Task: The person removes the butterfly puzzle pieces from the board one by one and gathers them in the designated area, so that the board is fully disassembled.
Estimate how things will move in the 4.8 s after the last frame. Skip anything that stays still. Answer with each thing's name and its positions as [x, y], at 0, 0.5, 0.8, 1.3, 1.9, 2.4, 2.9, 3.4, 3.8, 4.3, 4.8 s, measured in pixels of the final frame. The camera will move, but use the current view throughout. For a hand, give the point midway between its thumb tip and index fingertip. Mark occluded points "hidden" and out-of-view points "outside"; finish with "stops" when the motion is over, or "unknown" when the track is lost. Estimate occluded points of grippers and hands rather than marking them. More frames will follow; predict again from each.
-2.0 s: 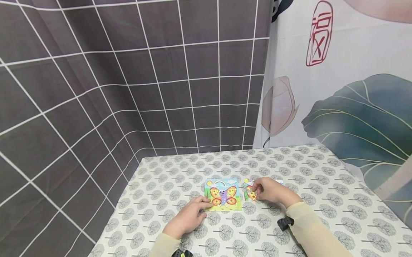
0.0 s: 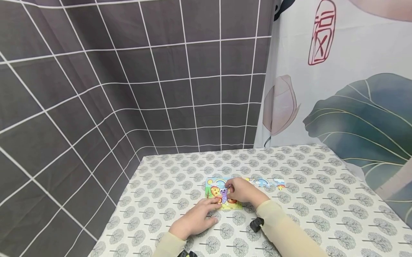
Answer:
purple butterfly face puzzle piece: [223, 193] [223, 193] [223, 193] [224, 192] [224, 192] [224, 191] [224, 190] [224, 189] [225, 189] [228, 191] [240, 190]
right hand: [228, 193] [229, 194] [228, 194] [229, 195] [229, 194] [230, 191] [230, 190] [230, 189] [232, 189] [237, 188] [247, 188]

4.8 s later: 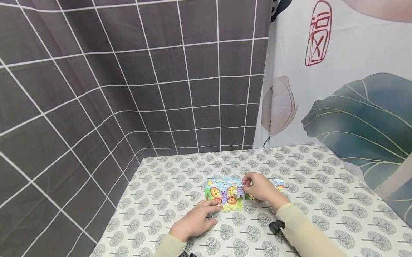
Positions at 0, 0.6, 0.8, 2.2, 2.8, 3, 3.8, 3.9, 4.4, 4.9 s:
purple butterfly face puzzle piece: [239, 191] [252, 191] [256, 192] [265, 194] stops
right hand: [247, 189] [260, 191] [263, 192] [273, 195] [271, 193] [268, 191] [240, 191] stops

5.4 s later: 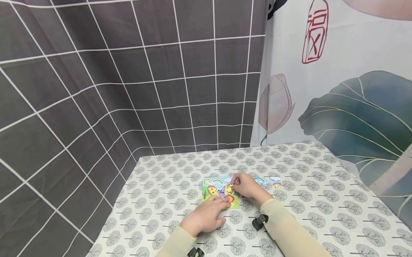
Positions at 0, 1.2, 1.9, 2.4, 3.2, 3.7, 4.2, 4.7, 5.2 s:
yellow butterfly wing puzzle piece: [229, 188] [230, 187] [240, 188] [254, 189] [269, 189] [276, 189] stops
right hand: [235, 188] [236, 186] [246, 186] [260, 187] [276, 187] [284, 189] [287, 190] stops

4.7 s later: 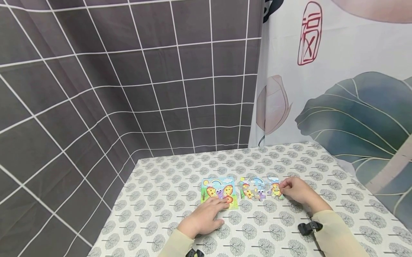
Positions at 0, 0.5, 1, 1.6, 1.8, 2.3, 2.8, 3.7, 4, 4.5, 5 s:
right hand: [284, 192] [284, 191] [283, 190] [262, 187] [252, 186] [228, 191] [216, 199] [216, 205] [216, 204] [216, 203] [215, 201]

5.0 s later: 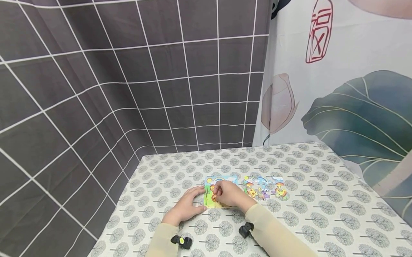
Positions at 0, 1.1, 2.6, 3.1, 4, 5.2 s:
green corner puzzle piece: [211, 199] [211, 198] [243, 199] [250, 206] [251, 208] [248, 212]
right hand: [218, 199] [218, 198] [249, 200] [256, 208] [258, 209] [244, 203]

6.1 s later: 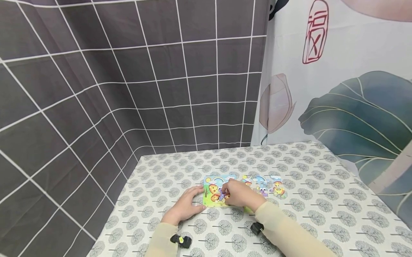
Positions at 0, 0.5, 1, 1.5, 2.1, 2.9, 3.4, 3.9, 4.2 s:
yellow-green butterfly tail puzzle piece: [221, 202] [221, 202] [220, 201] [219, 200] [219, 200] [224, 198] [235, 198] [248, 199] [255, 200]
right hand: [227, 201] [226, 201] [226, 200] [226, 200] [227, 201] [231, 198] [242, 197] [257, 199] [264, 202]

